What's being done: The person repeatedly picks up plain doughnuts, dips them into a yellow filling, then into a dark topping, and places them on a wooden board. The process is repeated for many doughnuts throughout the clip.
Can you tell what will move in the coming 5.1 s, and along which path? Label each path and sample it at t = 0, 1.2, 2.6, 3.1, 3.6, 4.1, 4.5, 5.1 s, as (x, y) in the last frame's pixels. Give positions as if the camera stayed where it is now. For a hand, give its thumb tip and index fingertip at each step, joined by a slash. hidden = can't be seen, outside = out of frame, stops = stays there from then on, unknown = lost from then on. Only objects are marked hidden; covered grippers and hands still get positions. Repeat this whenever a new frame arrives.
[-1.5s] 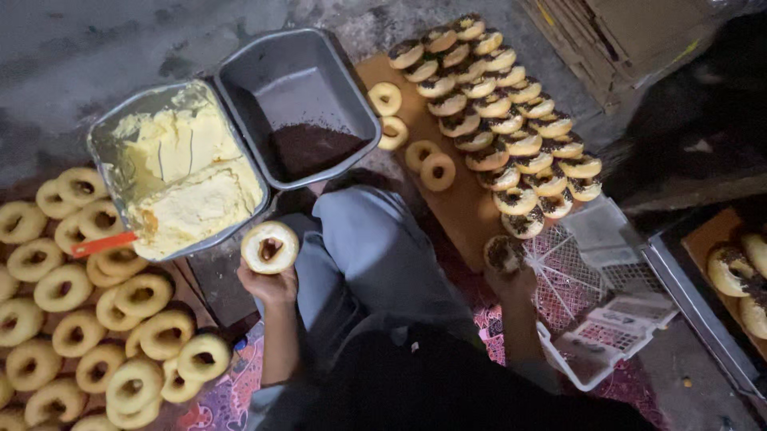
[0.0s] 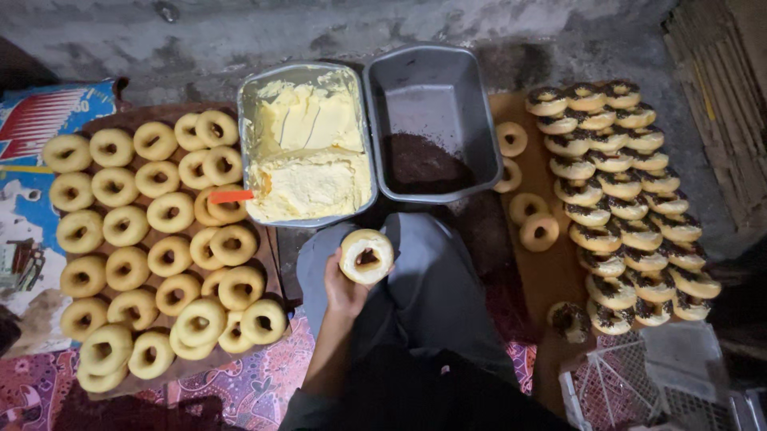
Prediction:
gray tub of chocolate sprinkles: (431, 123) (439, 109) (428, 134) stops
cream-topped doughnut: (366, 256) (380, 233) (502, 210) (575, 300) (571, 312) stops
golden ring doughnut: (539, 231) (539, 231) (539, 231) (539, 231) (537, 236) (544, 218) (336, 245) (290, 212)
golden ring doughnut: (526, 210) (526, 210) (526, 210) (526, 210) (526, 210) (526, 223) (335, 257) (293, 257)
left hand: (336, 250)/(367, 239) (348, 234)/(376, 223) (332, 243)/(345, 227) (330, 250)/(343, 235) (330, 251)/(341, 235) (346, 246)/(357, 233) (311, 257)/(318, 234) (269, 267)/(282, 243)
right hand: (555, 315)/(603, 330) (433, 184)/(437, 183) (528, 220)/(522, 207) (578, 310)/(588, 301) (543, 233)/(560, 226) (533, 210)/(557, 206) (351, 274)/(349, 245) (305, 234)/(295, 221)

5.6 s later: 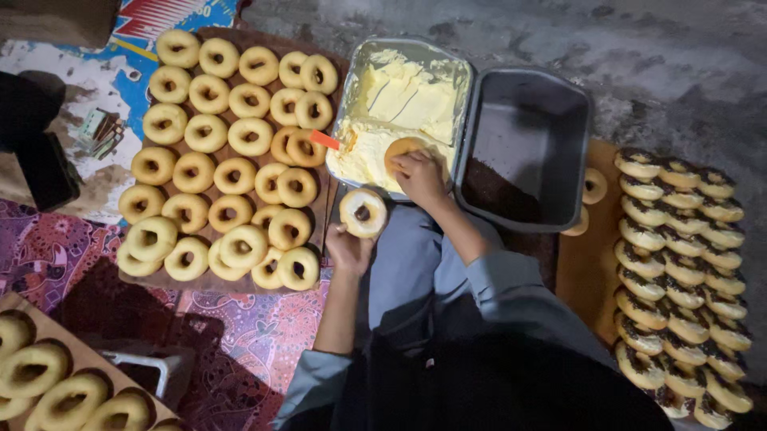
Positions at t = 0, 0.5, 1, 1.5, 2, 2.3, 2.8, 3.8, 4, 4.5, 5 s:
golden ring doughnut: (406, 158) (416, 201) (487, 190) (606, 288) (593, 334) (608, 338) stops
golden ring doughnut: (363, 212) (396, 206) (410, 219) (403, 216) (408, 225) (480, 275) (493, 186) (597, 302) (607, 311) stops
pale ring doughnut: (592, 186) (592, 186) (592, 186) (592, 186) (592, 186) (592, 186) (592, 186) (592, 186) (592, 186) (606, 174) (592, 215)
pale ring doughnut: (578, 221) (578, 221) (578, 221) (578, 221) (578, 221) (578, 221) (578, 221) (578, 221) (578, 221) (597, 196) (579, 217)
left hand: (340, 218)/(359, 199) (377, 197)/(401, 188) (382, 210)/(409, 203) (373, 207)/(401, 196) (381, 215)/(410, 204) (456, 238)/(475, 249) (397, 227)/(416, 224) (391, 226)/(413, 220) (387, 227)/(408, 220) (395, 224)/(413, 216) (498, 230)/(505, 211)
right hand: (391, 178)/(386, 166) (429, 223)/(422, 196) (489, 196)/(485, 183) (621, 305)/(623, 289) (604, 345)/(612, 337) (506, 283)/(501, 252) (488, 185)/(491, 173) (611, 307)/(615, 307) (600, 263)/(602, 263) (534, 181)/(538, 180) (542, 200)/(550, 187)

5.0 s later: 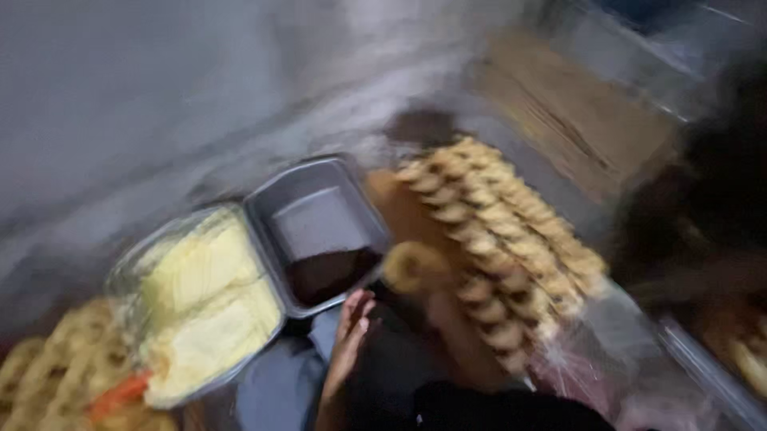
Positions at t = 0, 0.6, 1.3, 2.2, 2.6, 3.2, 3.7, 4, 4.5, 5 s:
pale ring doughnut: (411, 266) outside (644, 414) (253, 334) (218, 402) (249, 378) (357, 275) (390, 267) (489, 283) (498, 292)
pale ring doughnut: (404, 273) outside (582, 424) (252, 404) (227, 409) (258, 385) (298, 372) (294, 374) (324, 360) (377, 338)
left hand: (362, 318)/(361, 294) (608, 393)/(620, 366) (552, 379)/(575, 360) (232, 410)/(249, 380) (206, 407)/(230, 378) (232, 388)/(253, 361) (272, 373)/(290, 363) (263, 381)/(282, 371) (289, 376)/(310, 349) (340, 333)/(353, 329)
right hand: (381, 267)/(382, 252) (607, 395)/(627, 380) (645, 419)/(625, 378) (274, 350)/(256, 337) (252, 395)/(229, 389) (279, 383)/(251, 364) (364, 281)/(352, 271) (410, 255)/(400, 250) (502, 284)/(507, 275) (385, 307)/(374, 305)

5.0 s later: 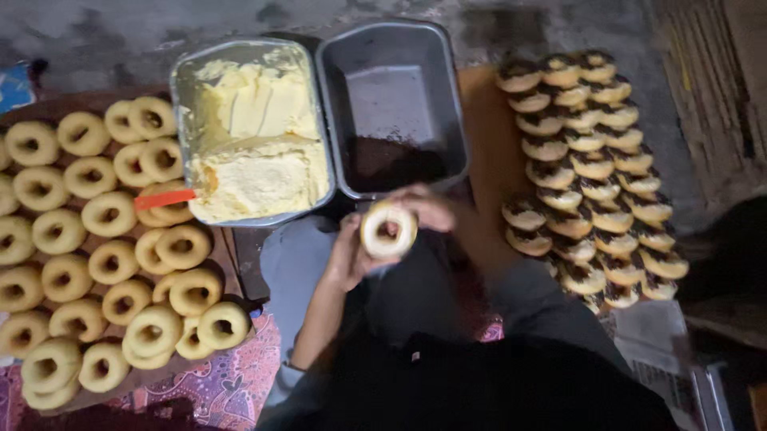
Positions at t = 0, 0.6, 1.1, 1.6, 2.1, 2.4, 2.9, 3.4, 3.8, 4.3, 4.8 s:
pale ring doughnut: (388, 231) (400, 154) (519, 174) (509, 187) stops
pale ring doughnut: (223, 326) (223, 319) (206, 327) (232, 315) (240, 272) (240, 256) (244, 263) (265, 242) (301, 234) stops
golden ring doughnut: (194, 338) (191, 334) (197, 334) (217, 298) (244, 247) (228, 224) (226, 260) (270, 207) (370, 145) (405, 157) (505, 154)
left hand: (350, 219)/(363, 218) (209, 316)/(191, 325) (205, 310)/(183, 342) (230, 310)/(205, 318) (216, 273)/(238, 250) (214, 264)/(234, 244) (223, 256)/(241, 236) (235, 238)/(261, 219) (269, 229)/(292, 213) (268, 239)/(292, 220) (264, 239)/(289, 218)
right hand: (402, 202)/(390, 198) (407, 156)/(401, 147) (536, 171)/(543, 164) (418, 209)/(409, 193) (272, 255)/(255, 242) (262, 236)/(241, 230) (266, 249)/(243, 244) (291, 237)/(272, 221) (369, 157)/(362, 135) (424, 152)/(418, 143) (523, 152)/(524, 140)

